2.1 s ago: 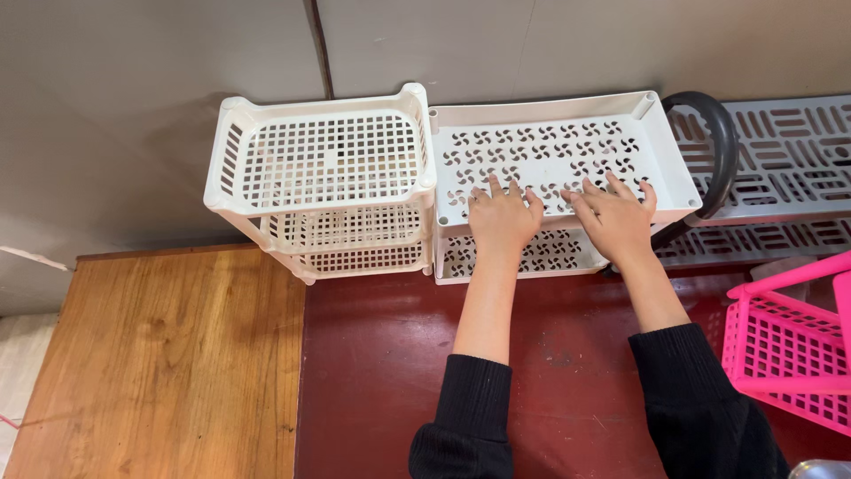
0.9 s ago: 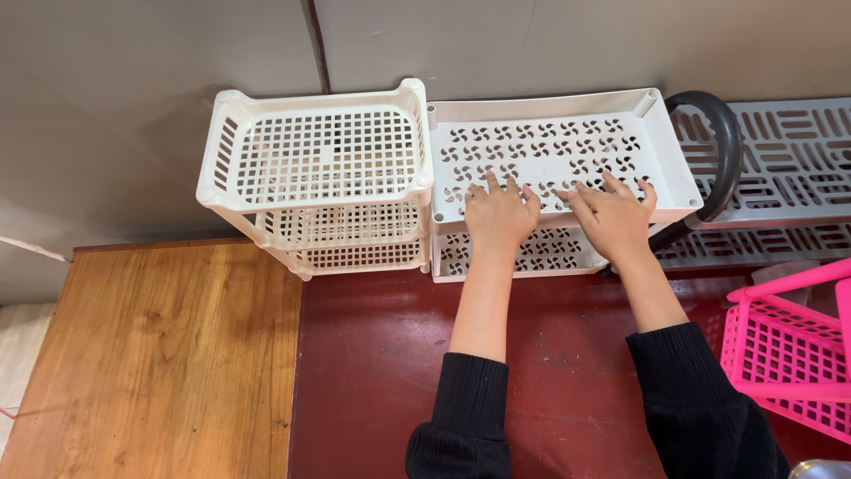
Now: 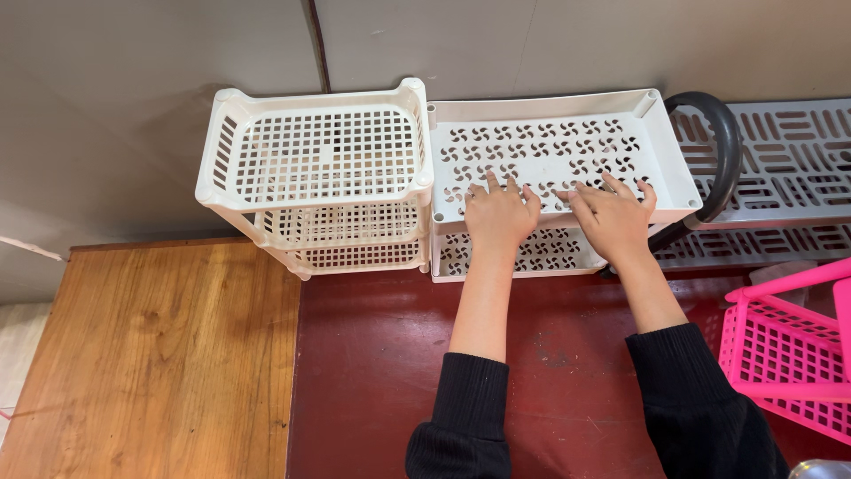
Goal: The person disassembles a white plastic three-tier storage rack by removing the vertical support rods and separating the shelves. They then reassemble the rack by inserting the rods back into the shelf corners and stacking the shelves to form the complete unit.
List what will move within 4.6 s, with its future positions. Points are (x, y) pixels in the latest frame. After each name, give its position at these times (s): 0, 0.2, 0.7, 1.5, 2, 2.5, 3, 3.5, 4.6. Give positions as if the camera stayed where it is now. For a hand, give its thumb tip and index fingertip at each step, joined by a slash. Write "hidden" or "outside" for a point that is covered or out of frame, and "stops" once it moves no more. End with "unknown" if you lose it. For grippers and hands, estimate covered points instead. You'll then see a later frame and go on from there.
pink plastic dish rack: (804, 350) (804, 350) (804, 350) (804, 350) (804, 350) (804, 350) (804, 350) (804, 350) outside
left hand: (523, 191)/(507, 178) (524, 191)/(507, 177) (525, 190)/(507, 177) (524, 189)/(508, 177) (524, 193)/(509, 178) (533, 228)/(519, 206) (518, 255)/(532, 199) (510, 281)/(531, 224) (761, 379)/(739, 350)
right hand: (576, 195)/(561, 197) (576, 195)/(561, 196) (575, 194)/(564, 196) (575, 194)/(562, 191) (574, 201)/(574, 178) (586, 225)/(583, 204) (584, 267)/(609, 207) (592, 288)/(614, 231) outside

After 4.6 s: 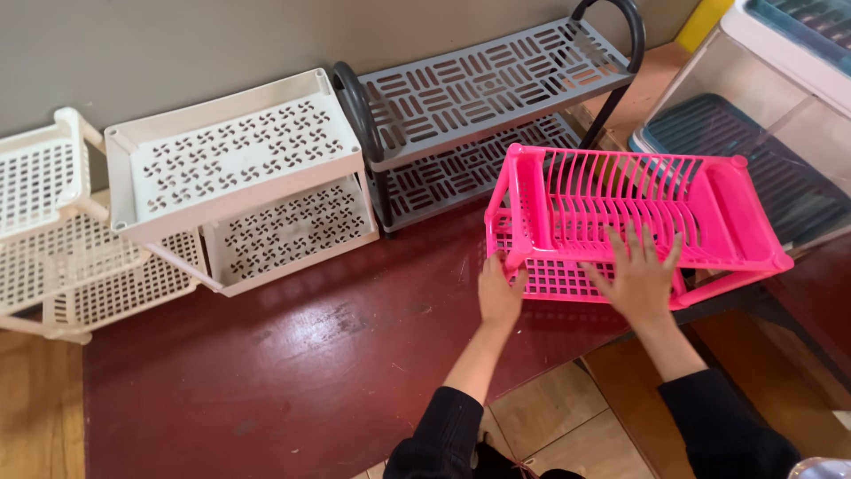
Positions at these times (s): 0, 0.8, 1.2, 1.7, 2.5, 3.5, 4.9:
white plastic shelf tray with pinwheel holes: (237, 154) (237, 154) (237, 154) (237, 154) (267, 184) (300, 246) (287, 246)
white plastic rack base with upright rods: (290, 236) (290, 236) (290, 236) (290, 236) (295, 262) (326, 327) (322, 334)
white support rod: (366, 200) (366, 200) (366, 200) (366, 200) (374, 237) hidden (429, 294)
pink plastic dish rack: (636, 224) (639, 224) (639, 225) (612, 218) (596, 218) stops
left hand: (524, 271)/(505, 255) (529, 290)/(514, 277) (533, 294)/(516, 275) (394, 251)/(396, 227) (267, 254)/(259, 235) (411, 278)/(429, 261) (389, 278)/(385, 281)
right hand: (590, 266)/(616, 232) (597, 279)/(623, 260) (556, 299)/(555, 272) (470, 273)/(480, 227) (392, 268)/(408, 221) (420, 289)/(419, 267) (412, 280)/(421, 280)

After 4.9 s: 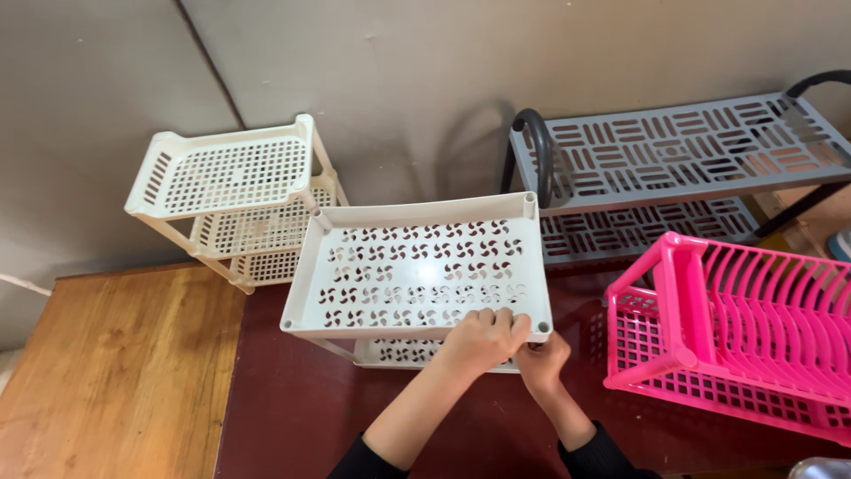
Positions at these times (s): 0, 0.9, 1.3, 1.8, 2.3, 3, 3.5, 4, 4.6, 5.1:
white plastic shelf tray with pinwheel holes: (422, 269) (418, 264) (429, 266) (434, 260) (439, 262) (430, 268) (417, 299) (425, 298) (414, 307) (410, 319)
white plastic rack base with upright rods: (423, 353) (419, 351) (428, 357) (435, 350) (443, 357) (425, 361) (393, 370) (398, 362) hidden hidden
white support rod: (532, 347) (534, 345) (535, 371) (546, 348) (561, 353) (519, 392) (482, 424) (478, 424) hidden hidden
left hand: (507, 324)/(505, 327) (500, 315)/(503, 314) (514, 322)/(512, 323) (515, 324)/(525, 308) (527, 315)/(529, 304) (497, 345)/(500, 339) (451, 396)/(464, 358) (536, 288)/(547, 260) (553, 318)/(512, 310) (538, 291)/(508, 285)
right hand: (518, 329)/(528, 331) (523, 329)/(532, 341) (528, 352)/(537, 357) (530, 336)/(545, 351) (546, 341)/(561, 363) (549, 301)/(565, 260) (541, 307)/(529, 292) (550, 321)/(541, 302) (539, 313)/(515, 319) (547, 290)/(537, 295)

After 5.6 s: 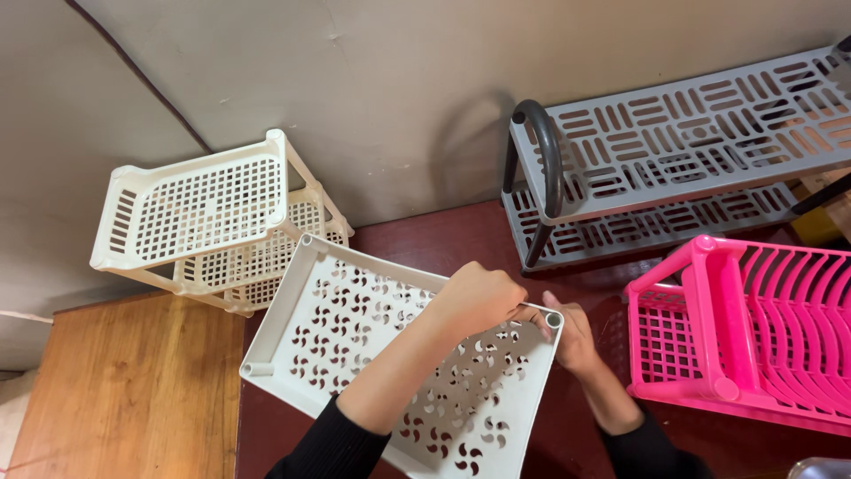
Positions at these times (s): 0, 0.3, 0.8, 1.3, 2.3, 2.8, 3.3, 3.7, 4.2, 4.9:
white plastic shelf tray with pinwheel holes: (406, 362) (411, 367) (411, 380) (411, 363) (444, 301) (466, 286) (470, 283) (565, 221) (625, 172) (554, 235)
white plastic rack base with upright rods: hidden hidden hidden hidden (452, 392) (474, 367) (477, 368) (484, 368) (469, 368) (473, 377)
white support rod: hidden hidden hidden hidden (561, 421) (583, 406) (582, 412) (587, 410) (557, 466) outside
left hand: (536, 312)/(501, 309) (535, 304)/(505, 305) (546, 324)/(505, 321) (528, 280)/(489, 282) (430, 250)/(432, 223) (324, 342)/(352, 328) (330, 342)/(360, 340) (338, 331)/(360, 345) (318, 339)/(349, 351) (318, 354)/(320, 338)
right hand: (542, 318)/(540, 292) (549, 313)/(563, 299) (561, 304)/(554, 335) (607, 286)/(585, 321) (567, 312)/(555, 280) (589, 292)/(571, 278) (596, 285)/(576, 275) (657, 263)/(639, 248) (776, 233)/(765, 232) (711, 271)/(683, 250)

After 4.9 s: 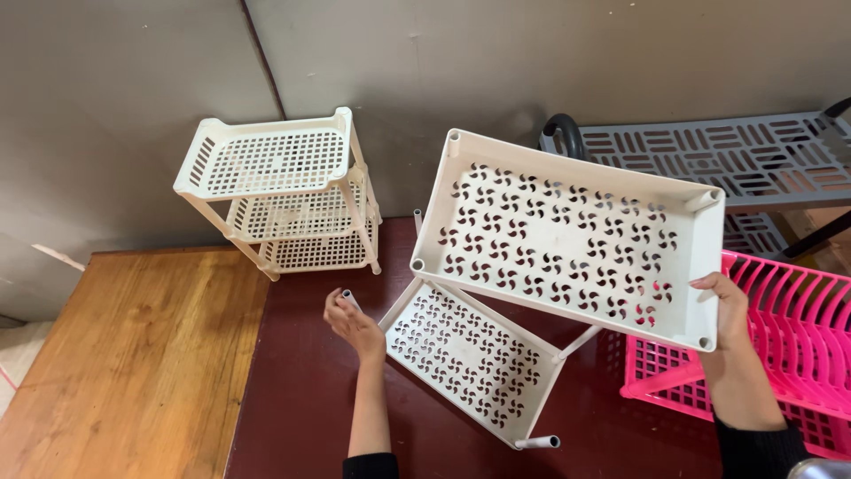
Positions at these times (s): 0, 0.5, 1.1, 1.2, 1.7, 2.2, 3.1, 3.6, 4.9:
white plastic shelf tray with pinwheel holes: (565, 239) (560, 261) (561, 278) (558, 278) (464, 262) (408, 276) (326, 357) (331, 351) (315, 293)
white plastic rack base with upright rods: (469, 357) (469, 357) (469, 357) (469, 357) (483, 377) (478, 397) (515, 346) (512, 337) (519, 340)
white support rod: (537, 443) (537, 443) (537, 443) (537, 443) (541, 446) (554, 443) (589, 412) (586, 387) (609, 384)
left hand: (343, 303)/(343, 294) (422, 331)/(428, 309) (487, 344)/(461, 318) (481, 333)/(451, 312) (382, 319)/(369, 297) (322, 300)/(320, 278) (256, 319)/(276, 311) (263, 307)/(282, 301) (279, 361)/(292, 346)
right hand: (701, 283)/(679, 266) (698, 301)/(670, 285) (694, 314)/(667, 295) (692, 313)/(665, 293) (611, 349)/(628, 332) (535, 388)/(564, 377) (593, 371)/(590, 375) (588, 351)/(591, 352) (598, 375)/(592, 382)

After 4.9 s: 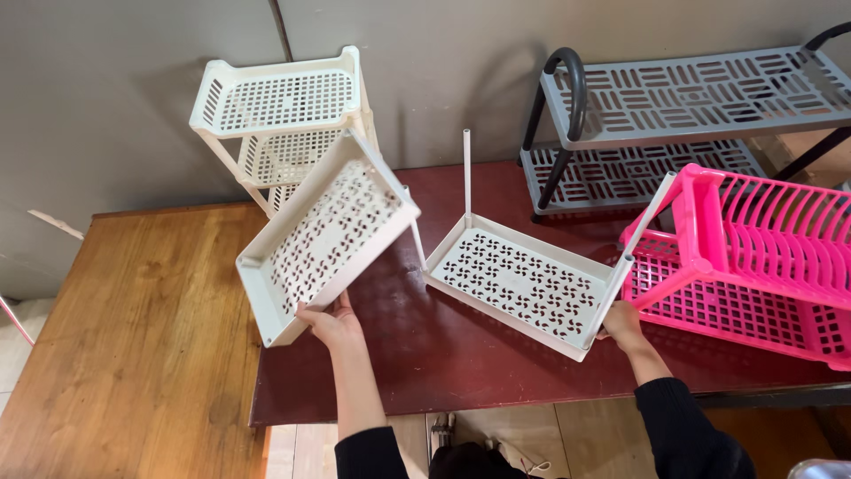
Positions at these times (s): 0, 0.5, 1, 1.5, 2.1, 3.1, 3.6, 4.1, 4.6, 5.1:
white plastic shelf tray with pinwheel holes: (326, 239) (313, 270) (335, 298) (341, 282) stops
white plastic rack base with upright rods: (519, 283) (519, 289) (517, 293) (517, 293) (521, 297) (506, 293) (505, 296) (507, 290) (518, 296) (518, 296)
white support rod: (608, 302) (608, 320) (612, 329) (615, 338) (620, 358) (603, 361) (606, 348) (612, 291) (490, 286) (346, 306)
left hand: (297, 303)/(306, 293) (293, 333)/(307, 345) (293, 331)/(283, 358) (322, 303)/(296, 307) (480, 328)/(461, 301) (539, 370)/(559, 335) (539, 373)/(556, 338) (569, 358)/(558, 319) (462, 279)/(480, 289) (321, 296)/(337, 303)
right hand: (595, 303)/(590, 311) (597, 310)/(593, 313) (596, 316)/(597, 320) (599, 320)/(600, 325) (593, 315)/(595, 317) (594, 353)/(587, 364) (612, 331)/(600, 359) (656, 292)/(624, 299) (565, 295)/(555, 296) (505, 297)/(497, 301)

